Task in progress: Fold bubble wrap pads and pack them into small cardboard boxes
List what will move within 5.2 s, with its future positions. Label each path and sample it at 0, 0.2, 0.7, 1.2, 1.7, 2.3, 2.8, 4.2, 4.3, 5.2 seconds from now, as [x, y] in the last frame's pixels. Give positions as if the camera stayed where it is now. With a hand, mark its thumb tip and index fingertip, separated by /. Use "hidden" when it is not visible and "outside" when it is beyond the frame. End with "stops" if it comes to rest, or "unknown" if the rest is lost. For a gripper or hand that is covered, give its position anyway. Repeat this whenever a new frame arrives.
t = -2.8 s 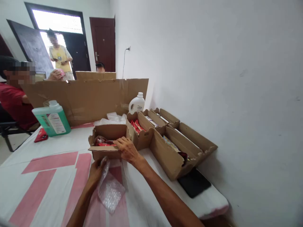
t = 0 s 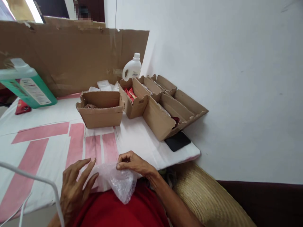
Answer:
clear bubble wrap sheet: [116, 180] [117, 176] [119, 180] [117, 181] [106, 163] [112, 156] stops
left hand: [94, 173]/[96, 163] [104, 176]/[107, 168] [94, 174]/[103, 169] [93, 177]/[95, 167] [105, 181]/[112, 179] [100, 159]/[101, 145] [107, 172]/[98, 151] [91, 167]/[90, 165] [92, 166]/[90, 163] [103, 182]/[109, 169]
right hand: [116, 168]/[119, 169] [114, 171]/[120, 167] [114, 159]/[121, 167] [111, 166]/[123, 164] [109, 143]/[121, 140] [90, 164]/[94, 143] [127, 170]/[129, 144] [135, 161]/[135, 164] [135, 161]/[135, 164] [133, 164]/[130, 157]

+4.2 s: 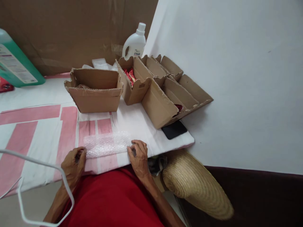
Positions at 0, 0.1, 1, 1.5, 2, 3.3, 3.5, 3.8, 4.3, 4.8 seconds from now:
clear bubble wrap sheet: [107, 145] [107, 145] [106, 143] [104, 142] [107, 140] [109, 144] [110, 144] [110, 142] [106, 141] [104, 137]
left hand: [85, 152]/[84, 150] [85, 151]/[83, 149] [97, 166]/[103, 155] [95, 163]/[101, 154] [104, 157]/[105, 156] [104, 153]/[100, 144] [105, 160]/[107, 152] [104, 159]/[108, 153] [103, 137]/[101, 133] [113, 155]/[114, 142]
right hand: [130, 147]/[130, 150] [131, 147]/[130, 150] [129, 150]/[125, 143] [121, 160]/[122, 146] [106, 154]/[104, 153] [121, 155]/[120, 156] [121, 155]/[120, 154] [118, 159]/[118, 150] [118, 138]/[117, 140] [110, 146]/[108, 135]

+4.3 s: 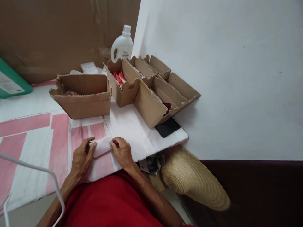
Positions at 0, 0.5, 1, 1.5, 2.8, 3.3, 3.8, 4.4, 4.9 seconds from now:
clear bubble wrap sheet: [102, 146] [100, 142] [102, 139] [79, 87] outside stops
cardboard box with brown and red packets: [82, 97] [82, 97] [82, 97] [81, 99] [80, 104] [19, 105] outside outside outside
left hand: [95, 143]/[94, 138] [108, 160]/[108, 146] [92, 144]/[98, 139] [55, 90]/[54, 80] [46, 118]/[46, 107] [11, 127]/outside [16, 113]/outside [53, 100]/[23, 95] [69, 71]/[66, 72]
right hand: [112, 142]/[111, 144] [104, 151]/[101, 140] [104, 140]/[103, 142] [81, 84]/[82, 88] [100, 105]/[103, 99] [39, 84]/[39, 84] [6, 79]/[6, 87] [82, 87]/[80, 76] [117, 84]/[115, 83]

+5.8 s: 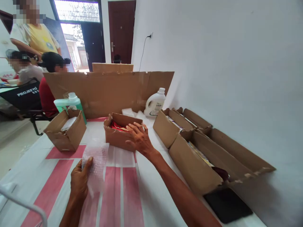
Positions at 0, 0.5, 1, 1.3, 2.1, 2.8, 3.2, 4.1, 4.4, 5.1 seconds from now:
clear bubble wrap sheet: [96, 165] [111, 217] [129, 211] [142, 206] [134, 205] [136, 222] [135, 204] [135, 201] [136, 200] [145, 206]
left hand: [93, 159]/[91, 162] [109, 190]/[106, 194] [116, 198]/[116, 187] [131, 209]/[130, 186] outside/[126, 195] outside/[114, 222] [113, 218]/[110, 218] outside/[124, 216] [118, 225]/[125, 216] outside
right hand: [126, 139]/[124, 131] [121, 189]/[113, 185] [146, 184]/[147, 188] [163, 184]/[165, 177] [148, 223]/[151, 186] outside/[161, 222] [164, 219]/[161, 221] [168, 216]/[164, 212] outside/[136, 222] outside

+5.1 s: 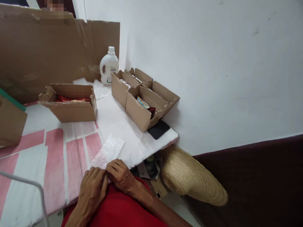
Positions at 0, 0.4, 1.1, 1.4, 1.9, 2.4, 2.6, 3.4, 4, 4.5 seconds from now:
cardboard box with red snack packets: [70, 103] [70, 103] [70, 103] [70, 103] [70, 103] [70, 103] [70, 103] [69, 104] [76, 105] [82, 109]
clear bubble wrap sheet: [107, 154] [107, 161] [107, 155] [108, 154] [106, 149] [105, 146] [108, 146] [66, 100] outside outside
left hand: [104, 177]/[107, 176] [97, 182]/[104, 176] [103, 165]/[97, 155] [104, 170]/[108, 162] [101, 147]/[98, 138] [110, 158]/[111, 145] [101, 151]/[108, 145] [71, 116]/[67, 106] [47, 108]/[65, 108] [57, 124]/[66, 120]
right hand: [107, 173]/[105, 172] [117, 173]/[114, 174] [120, 162]/[118, 166] [116, 168]/[116, 156] [115, 145]/[115, 147] [114, 154]/[109, 144] [110, 148]/[108, 148] [75, 104]/[75, 104] [95, 107]/[99, 102] [97, 106]/[99, 99]

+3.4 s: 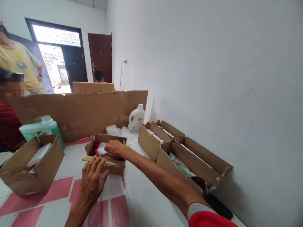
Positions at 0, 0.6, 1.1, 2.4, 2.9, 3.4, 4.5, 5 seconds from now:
cardboard box with red snack packets: [106, 155] [109, 153] [116, 160] outside [26, 226] stops
clear bubble wrap sheet: [102, 149] outside stops
cardboard box with white and purple cartons: [153, 140] [153, 140] [153, 140] [153, 140] [152, 140] [148, 140] [113, 158] [113, 158]
clear bubble wrap sheet: hidden hidden hidden [107, 147] [107, 147] [107, 145] outside outside
left hand: [106, 171]/[106, 159] [87, 156]/[98, 154] [92, 179]/[97, 171] unknown
right hand: [108, 153]/[109, 154] [128, 163]/[130, 153] [134, 167]/[134, 155] [37, 201]/[29, 191] [151, 142]/[154, 135] [144, 145]/[142, 146] [114, 205]/[122, 165] outside

